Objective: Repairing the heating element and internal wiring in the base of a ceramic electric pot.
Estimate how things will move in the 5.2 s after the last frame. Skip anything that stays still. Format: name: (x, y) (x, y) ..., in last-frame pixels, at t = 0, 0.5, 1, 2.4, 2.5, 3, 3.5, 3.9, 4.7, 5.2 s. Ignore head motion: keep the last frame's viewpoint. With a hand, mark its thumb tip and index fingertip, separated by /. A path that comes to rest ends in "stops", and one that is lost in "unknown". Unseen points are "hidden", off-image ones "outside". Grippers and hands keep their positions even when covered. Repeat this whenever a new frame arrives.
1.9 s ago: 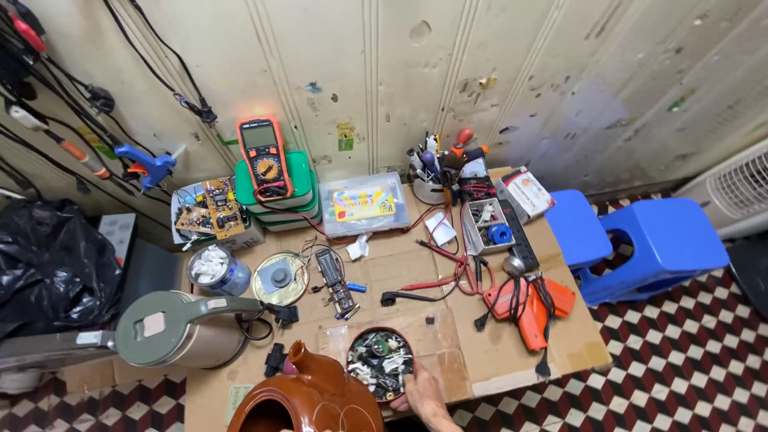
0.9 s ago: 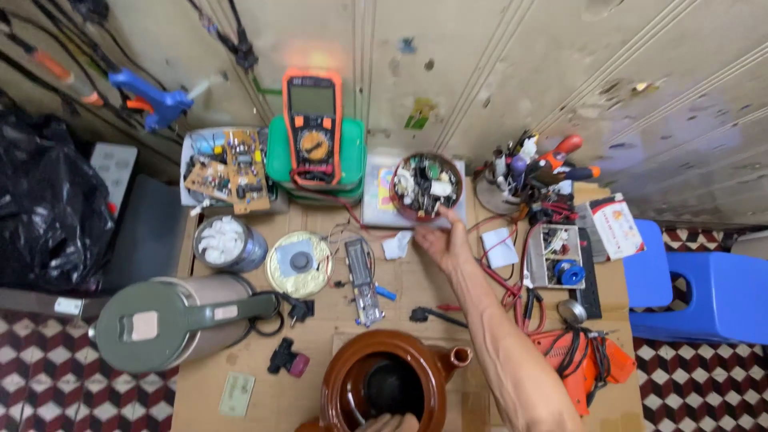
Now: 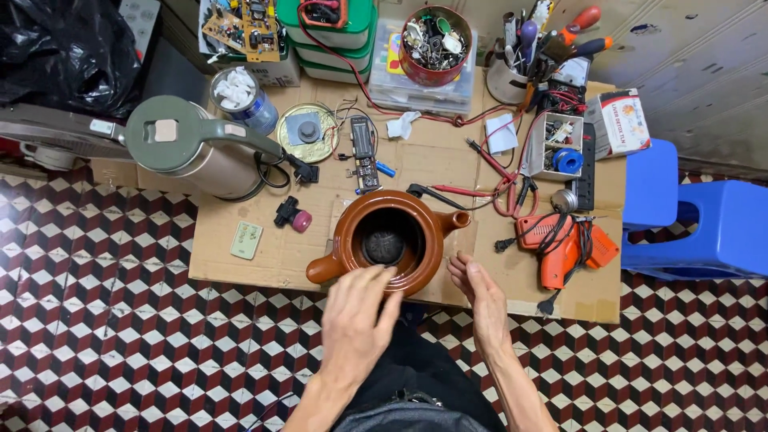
brown ceramic electric pot: (386, 241) (381, 248) (381, 240) (394, 250) (403, 262) (407, 273) (403, 252) (400, 212) stops
flat wooden work board: (456, 248) (456, 248) (456, 248) (456, 248) (456, 248) (456, 248) (456, 248) (399, 214) (402, 232) (461, 222)
left hand: (399, 301)/(389, 274) (325, 287)/(296, 253) (332, 274)/(328, 252) (343, 285)/(344, 281) (346, 281)/(350, 287) (341, 246)/(346, 285) (344, 225)/(357, 249) (330, 227)/(341, 267) (329, 236)/(333, 250) (318, 214)/(318, 208)
right hand: (479, 263)/(465, 252) (452, 246)/(453, 222) (443, 241)/(440, 224) (461, 222)/(457, 215) (467, 225)/(461, 230) (458, 258)/(464, 278) (461, 253)/(463, 271) (471, 262)/(466, 276) (478, 255)/(476, 258) (472, 251)/(480, 249)

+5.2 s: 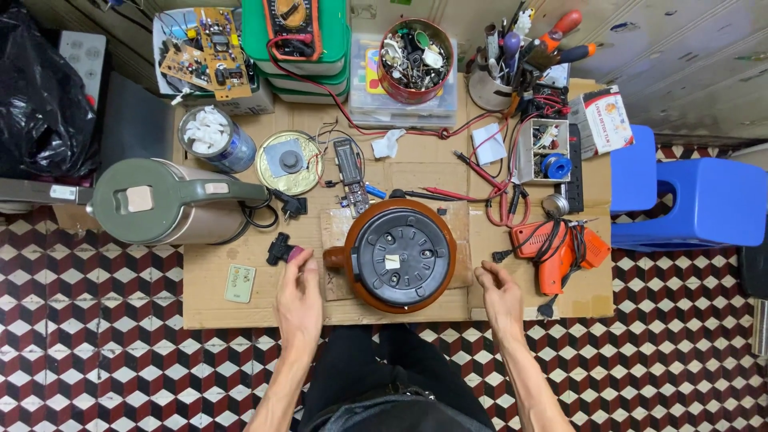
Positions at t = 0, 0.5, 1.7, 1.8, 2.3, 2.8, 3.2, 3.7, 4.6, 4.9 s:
left hand: (317, 265)/(313, 255) (386, 264)/(384, 249) (391, 261)/(388, 237) (393, 264)/(389, 235) (397, 248)/(387, 225) (416, 244)/(401, 219) (411, 250)/(395, 225) (408, 252)/(395, 229) (379, 273)/(370, 253) (398, 264)/(388, 245)
right hand: (473, 275)/(479, 268) (417, 290)/(416, 277) (416, 272)/(409, 256) (418, 275)/(413, 258) (527, 245)/(527, 238) (527, 158)/(532, 142) (545, 84)/(545, 69) (530, 84)/(530, 67) (571, 23)/(567, 10) (507, 29)/(504, 12)

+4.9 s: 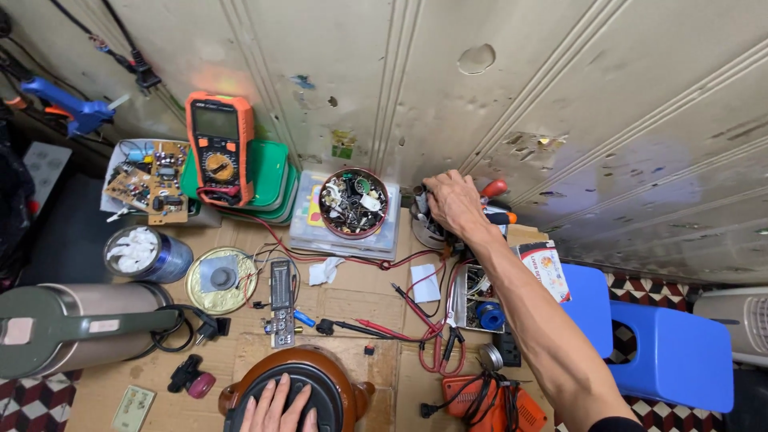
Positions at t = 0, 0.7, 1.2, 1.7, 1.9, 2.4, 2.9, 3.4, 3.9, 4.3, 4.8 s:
brown ceramic electric pot: (293, 396) (293, 396) (293, 396) (293, 396) (293, 396) (293, 396) (293, 396) (304, 424) (305, 422) (305, 421) (306, 416)
red and black needle-nose pliers: hidden hidden (433, 181) (523, 245) (447, 369) (393, 429) outside outside outside outside outside
left hand: (312, 412)/(304, 388) (302, 423)/(294, 396) (296, 424)/(286, 400) outside/(290, 414) outside/(245, 409) (217, 359)/(194, 339) (214, 383)/(200, 357) outside/(237, 395) outside/(237, 395) outside/(236, 398) outside/(243, 398)
right hand: (426, 192)/(424, 177) (427, 193)/(431, 189) (454, 165)/(459, 167) (547, 217)/(536, 226) (478, 314)/(463, 313) (383, 417)/(380, 407) outside outside outside outside outside

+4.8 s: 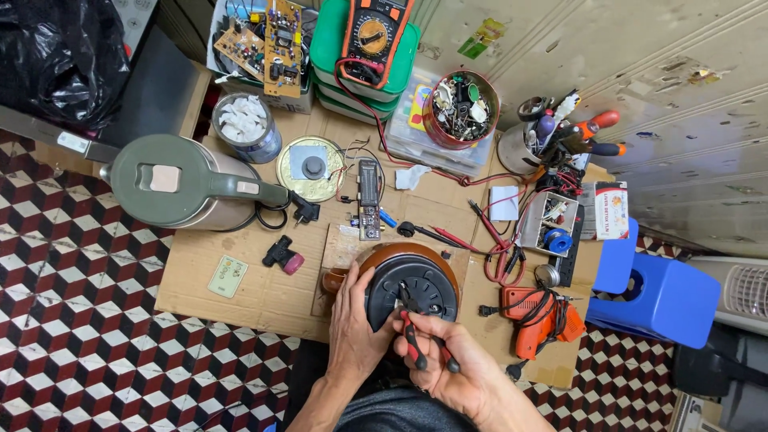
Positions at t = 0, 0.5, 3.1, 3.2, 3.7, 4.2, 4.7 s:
brown ceramic electric pot: (406, 294) (398, 292) (404, 275) (405, 275) (408, 302) (410, 307) (413, 307)
red and black needle-nose pliers: (416, 328) (422, 329) (416, 279) (417, 280) (426, 310) (437, 326) (487, 356)
left hand: (403, 311)/(367, 268) (397, 313)/(360, 259) (393, 269)/(390, 251) (390, 256)/(391, 236) (405, 310)/(398, 257) (409, 318)/(405, 262) (408, 320)/(402, 262)
right hand: (418, 314)/(401, 323) (428, 314)/(424, 330) (410, 266)/(443, 267) (417, 263)/(447, 263) (434, 300)/(450, 285) (428, 330)/(420, 304) (510, 356)/(498, 317)

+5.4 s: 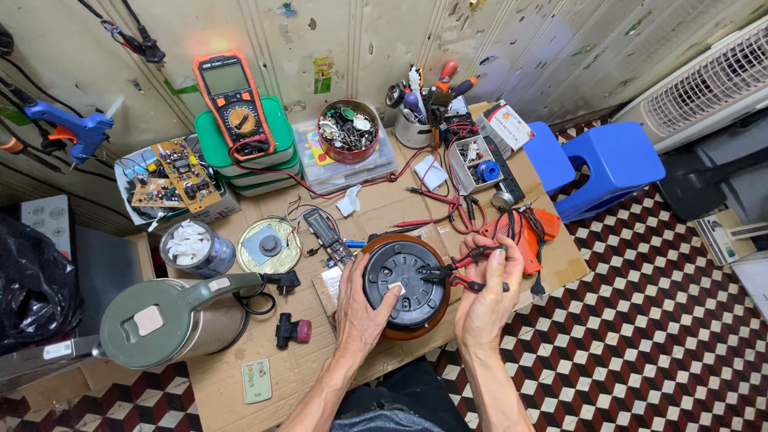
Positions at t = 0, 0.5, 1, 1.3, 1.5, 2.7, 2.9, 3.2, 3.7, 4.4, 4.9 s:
red and black needle-nose pliers: (460, 271) (447, 268) (430, 267) (440, 264) (441, 258) (443, 310) (438, 312) (434, 314) (425, 296) (481, 293) (474, 232)
right hand: (501, 253)/(498, 238) (486, 253)/(484, 240) (451, 255)/(458, 243) (464, 243)/(465, 241) (463, 239)/(461, 237) (482, 294)/(460, 288) (471, 300)/(456, 290) (457, 300)/(451, 292) (441, 281)/(430, 280) (502, 294)/(470, 274) (495, 213)/(476, 217)

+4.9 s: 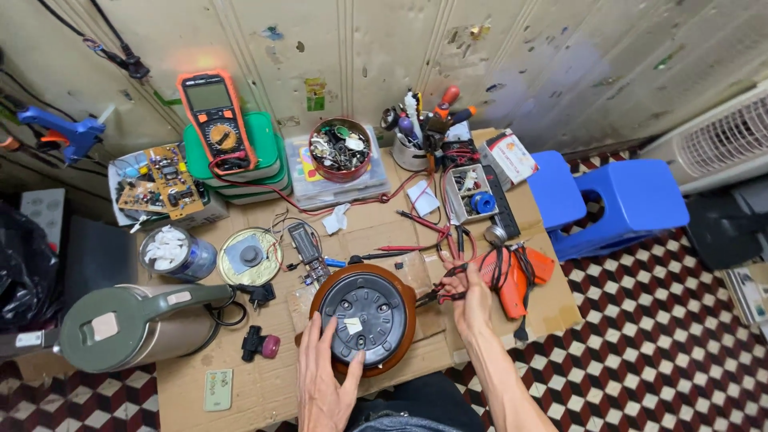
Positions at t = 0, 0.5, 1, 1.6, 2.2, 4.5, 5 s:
red and black needle-nose pliers: (446, 288) (425, 279) (437, 272) stops
left hand: (357, 350)/(326, 316) (365, 345)/(333, 323) (332, 362)/(312, 348) (337, 357)/(314, 347) (358, 337)/(334, 323) unknown
right hand: (478, 265)/(458, 264) (426, 246)/(419, 251) (439, 188)/(435, 189) (431, 154)/(434, 143) (436, 119)/(439, 127) (443, 146)/(449, 147) (436, 149)/(440, 152)

